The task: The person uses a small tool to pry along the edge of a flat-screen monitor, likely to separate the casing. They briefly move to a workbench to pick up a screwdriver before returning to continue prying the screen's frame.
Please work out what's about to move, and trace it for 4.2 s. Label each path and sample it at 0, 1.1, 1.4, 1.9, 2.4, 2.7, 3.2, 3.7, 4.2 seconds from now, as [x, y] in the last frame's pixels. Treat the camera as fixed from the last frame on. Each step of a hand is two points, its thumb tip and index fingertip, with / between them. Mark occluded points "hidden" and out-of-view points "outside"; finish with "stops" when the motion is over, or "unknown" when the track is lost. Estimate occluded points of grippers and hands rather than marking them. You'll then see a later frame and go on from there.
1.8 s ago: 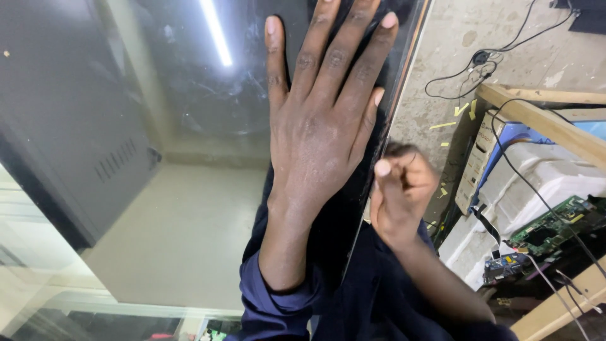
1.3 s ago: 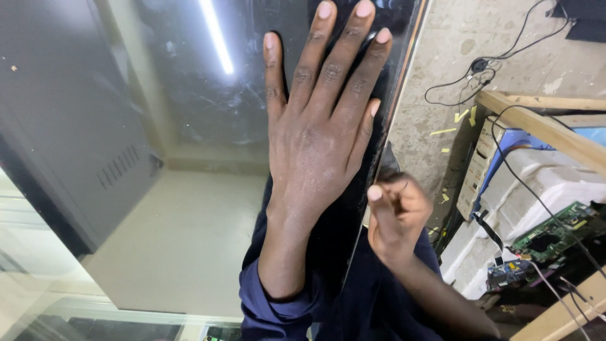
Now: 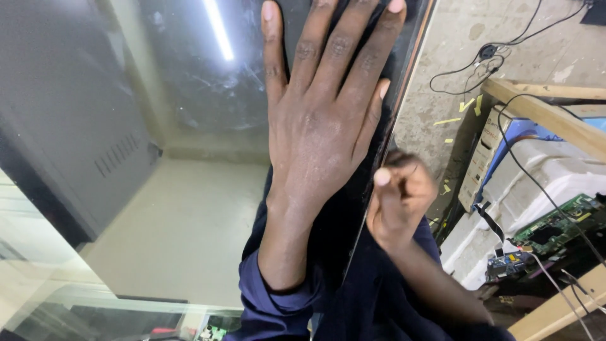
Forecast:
right hand: [377, 174]/[384, 186] [374, 196]/[377, 206] [376, 186]/[379, 198] [381, 163]/[386, 174] [387, 147]/[391, 159] [382, 159]/[389, 172] [382, 168]/[386, 179] [381, 168]/[384, 178] [384, 159]/[386, 170]

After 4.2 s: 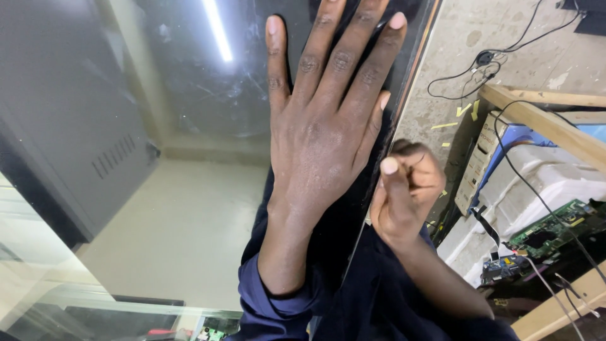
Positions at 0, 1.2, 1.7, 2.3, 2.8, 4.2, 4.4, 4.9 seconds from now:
small white wad: hidden hidden [392, 181] [387, 173] [383, 172] hidden hidden hidden
right hand: [384, 167]/[386, 178] [374, 188]/[381, 199] [389, 184]/[398, 176] [393, 179]/[391, 172] [388, 175]/[385, 166] [385, 161]/[385, 176] [384, 165]/[384, 177] [379, 174]/[381, 188]

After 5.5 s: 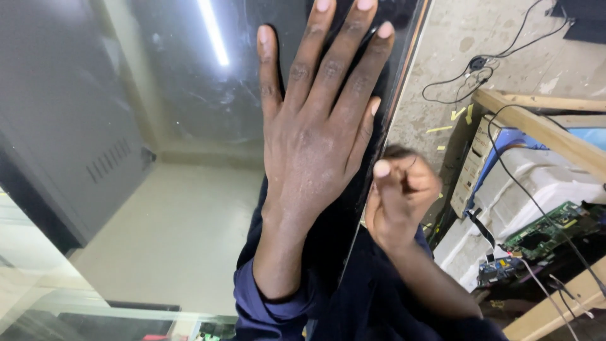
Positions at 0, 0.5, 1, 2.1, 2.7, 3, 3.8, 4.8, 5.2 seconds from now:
right hand: [379, 168]/[379, 182] [374, 181]/[378, 195] [372, 186]/[375, 199] [371, 189]/[375, 200] [370, 192]/[375, 207] [367, 194]/[370, 203] [368, 200]/[371, 209] [378, 170]/[379, 183] [374, 180]/[376, 193]

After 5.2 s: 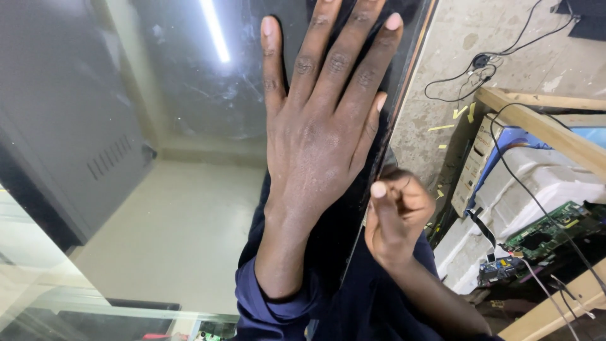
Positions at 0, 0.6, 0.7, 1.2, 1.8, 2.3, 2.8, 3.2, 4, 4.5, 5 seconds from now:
left hand: [380, 81]/[393, 23] [381, 82]/[392, 23] [379, 81]/[392, 24] [381, 83]/[390, 22] [381, 82]/[391, 23] [381, 82]/[391, 21] [378, 81]/[391, 21] [372, 80]/[386, 22] [380, 83]/[390, 22] [374, 76]/[387, 23] [368, 72]/[379, 62]
right hand: [378, 180]/[380, 194] [383, 170]/[381, 177] [382, 167]/[383, 175] [380, 176]/[381, 177] [384, 167]/[384, 175] [384, 167]/[382, 176] [377, 176]/[381, 186] [374, 185]/[375, 193] [377, 183]/[377, 193] [383, 160]/[384, 168] [384, 163]/[390, 177]

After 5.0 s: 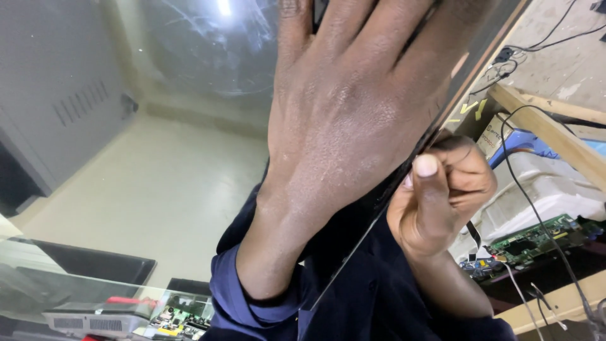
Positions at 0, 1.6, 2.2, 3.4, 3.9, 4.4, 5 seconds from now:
left hand: [447, 9]/outside outside outside outside outside outside [430, 2]/outside
right hand: [425, 155]/[424, 174] [407, 199]/[405, 191] [390, 195]/[396, 202] [397, 191]/[401, 198] [405, 175]/[407, 189] [424, 154]/[423, 170] [414, 165]/[416, 180]

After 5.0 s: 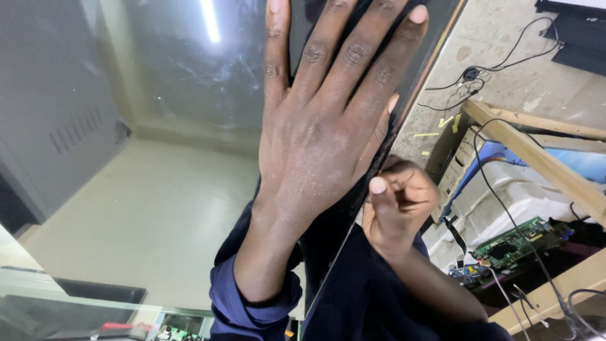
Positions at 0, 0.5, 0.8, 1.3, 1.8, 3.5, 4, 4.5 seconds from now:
left hand: [372, 67]/[416, 18] [404, 86]/[417, 20] stops
right hand: [376, 180]/[381, 192] [382, 170]/[383, 182] [371, 187]/[374, 200] [382, 164]/[384, 177] [371, 191]/[373, 201] unknown

